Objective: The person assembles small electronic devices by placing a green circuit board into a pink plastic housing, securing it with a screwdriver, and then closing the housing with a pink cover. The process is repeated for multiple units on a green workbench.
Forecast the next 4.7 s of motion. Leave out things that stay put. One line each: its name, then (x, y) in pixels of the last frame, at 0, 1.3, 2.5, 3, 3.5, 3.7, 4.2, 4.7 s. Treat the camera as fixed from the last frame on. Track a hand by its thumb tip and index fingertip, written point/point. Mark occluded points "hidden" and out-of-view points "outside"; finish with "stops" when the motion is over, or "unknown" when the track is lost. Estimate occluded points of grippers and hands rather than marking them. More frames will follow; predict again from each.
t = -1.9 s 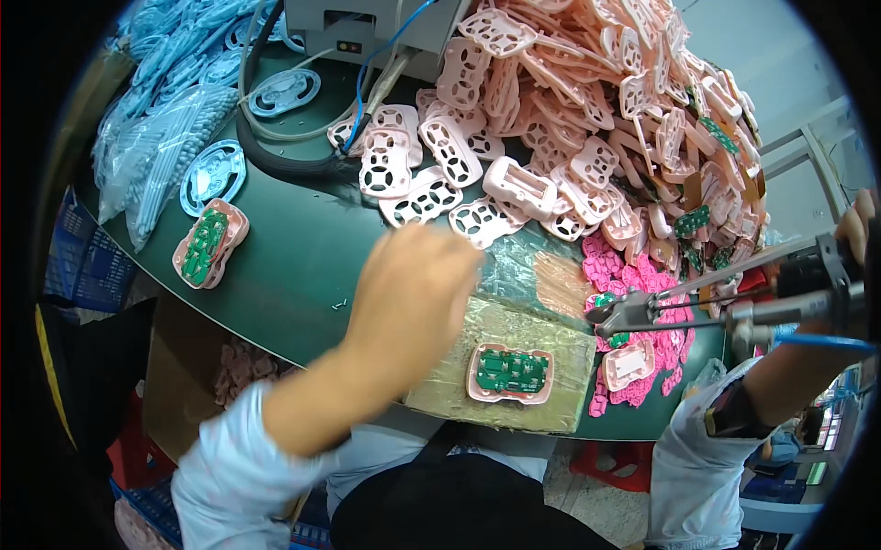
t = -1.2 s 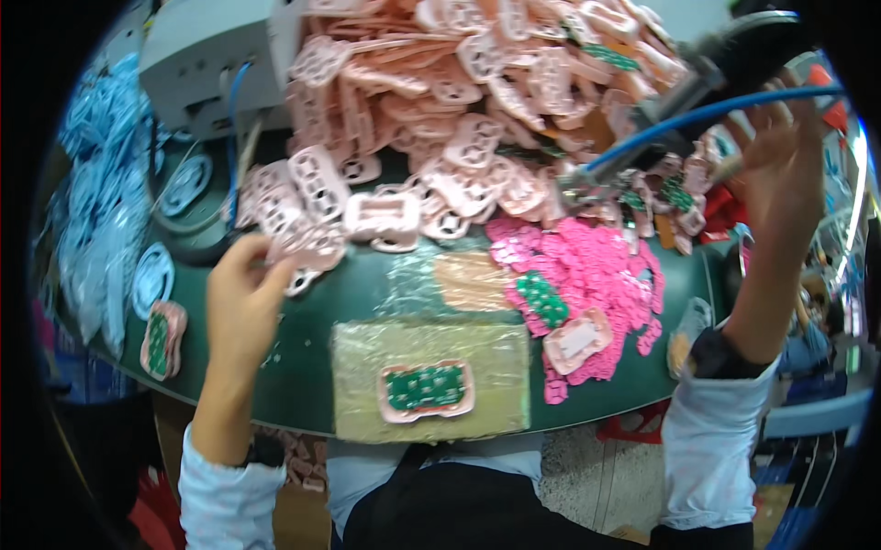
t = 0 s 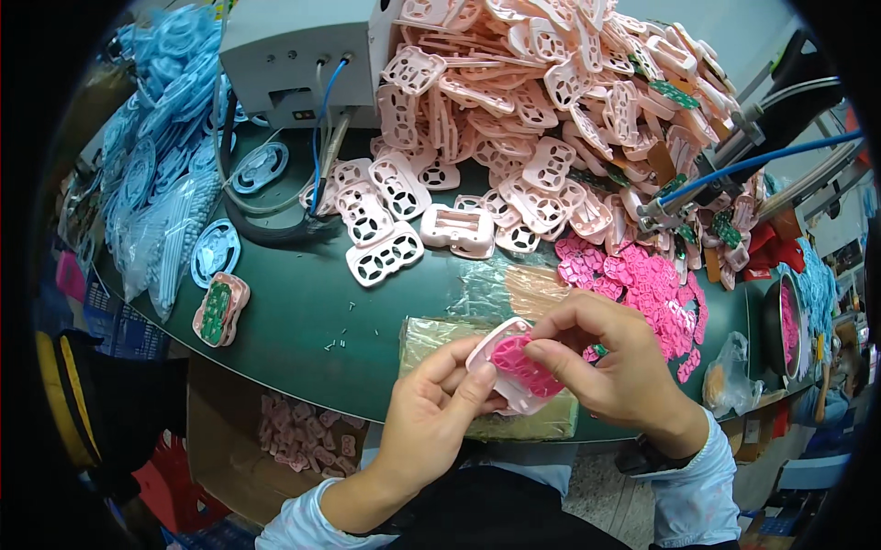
pink plastic housing: (486, 388) (486, 388) (486, 388) (486, 388) (502, 391) (503, 391) (496, 395) (502, 419)
pink perforated cover: (509, 366) (509, 385) (504, 385) (533, 399) (513, 400) (513, 405) (503, 411) (507, 435)
bright pink button pad: (526, 364) (533, 383) (519, 386) (542, 388) (519, 398) (520, 405) (515, 414) (514, 441)
left hand: (484, 361)/(499, 336) (527, 420)/(524, 348) (510, 410)/(501, 319) (468, 416)/(497, 327) (484, 435)/(479, 367) (485, 439)/(482, 374) (482, 435)/(478, 386) (481, 456)/(482, 408)
right hand: (533, 355)/(540, 340) (555, 369)/(559, 344) (568, 345)/(547, 322) (576, 388)/(571, 369) (545, 386)/(542, 374) (548, 391)/(545, 377) (556, 405)/(580, 337) (548, 433)/(529, 396)

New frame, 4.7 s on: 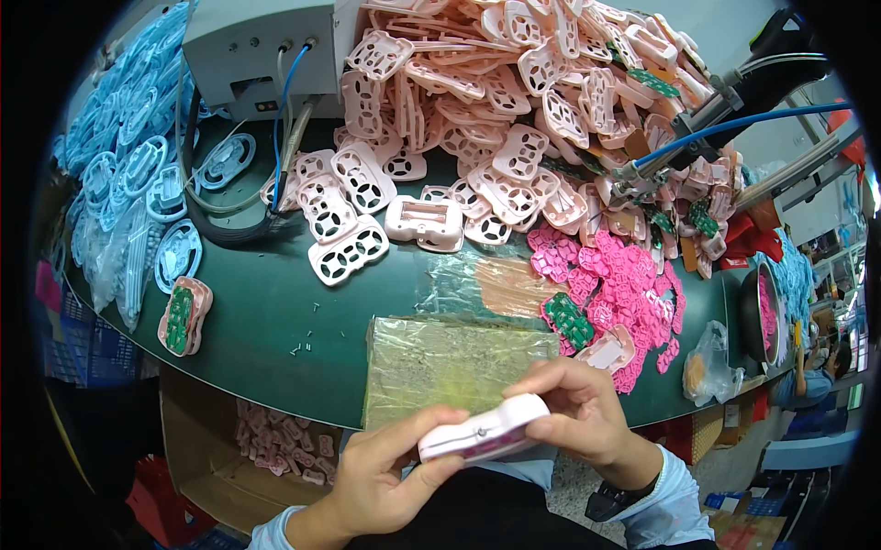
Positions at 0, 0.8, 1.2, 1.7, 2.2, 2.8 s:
pink plastic housing: (482, 421) (487, 416) (478, 403) (482, 390) (478, 372) (472, 378)
suspended power screwdriver: (736, 99) (736, 99) (736, 99) (736, 99) (736, 99) (736, 129)
pink perforated cover: (489, 439) (486, 407) (473, 384) (481, 378) (482, 389) hidden
bright pink button pad: (496, 443) (485, 410) (469, 380) hidden hidden hidden
left hand: (462, 460)/(459, 409) (461, 410)/(462, 378) (450, 389)/(445, 367) (457, 413)/(463, 369) (462, 413)/(461, 368) (466, 408)/(488, 353)
right hand: (530, 433)/(508, 395) (507, 418)/(494, 373) (508, 408)/(495, 377) (498, 401)/(492, 364) (503, 387)/(498, 357) (789, 129)/(756, 95)

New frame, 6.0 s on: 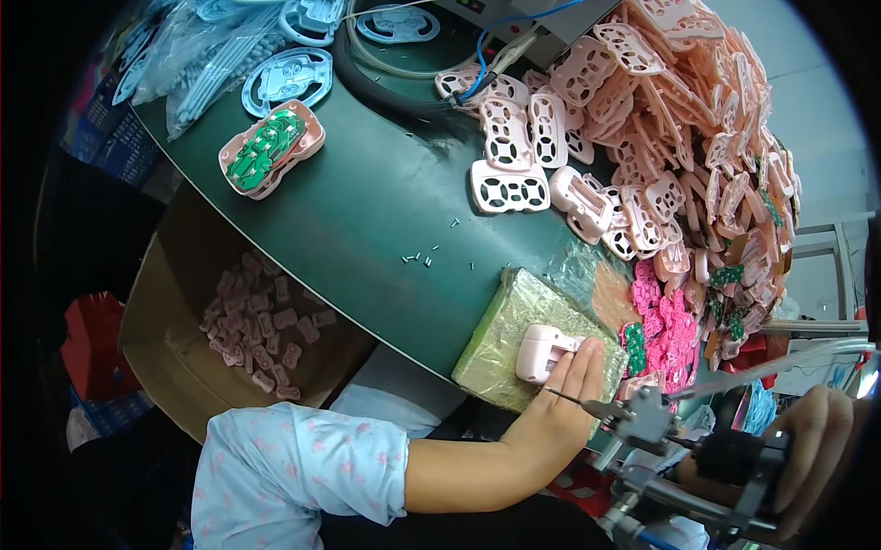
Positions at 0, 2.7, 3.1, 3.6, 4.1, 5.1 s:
suspended power screwdriver: (730, 461) (838, 255) stops
pink plastic housing: hidden hidden hidden (779, 347) (674, 410) (640, 338)
green circuit board: hidden hidden hidden (747, 354) (623, 441) (552, 396)
left hand: (576, 416)/(596, 362) (394, 393)/(406, 350) (396, 398)/(408, 357) (463, 408)/(480, 370) (654, 453)/(675, 421) (622, 377)/(628, 329)

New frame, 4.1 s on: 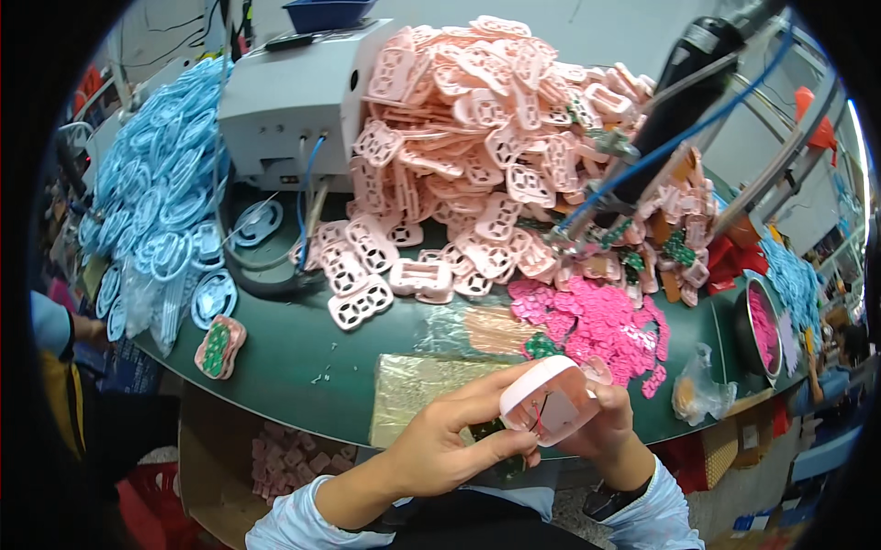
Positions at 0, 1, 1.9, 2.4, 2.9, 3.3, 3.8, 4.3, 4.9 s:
pink plastic housing: (549, 400) (438, 366) (451, 430) (445, 411) (445, 409) (450, 417) stops
green circuit board: (498, 447) (440, 431) (451, 401) (453, 421) (460, 432) (456, 412) stops
left hand: (525, 448)/(547, 411) (430, 400)/(428, 363) (432, 423)/(431, 401) (434, 435)/(424, 423) (431, 439)/(430, 426) (434, 427)/(438, 398) (432, 431)/(439, 403) (427, 433)/(435, 399) (427, 427)/(431, 395)
right hand: (609, 390)/(511, 386) (450, 465)/(435, 420) (490, 383)/(473, 358) (481, 439)/(480, 427) (479, 421)/(473, 397) (476, 420)/(473, 391) (485, 429)/(466, 390) (478, 432)/(466, 407) (492, 447)/(479, 424)

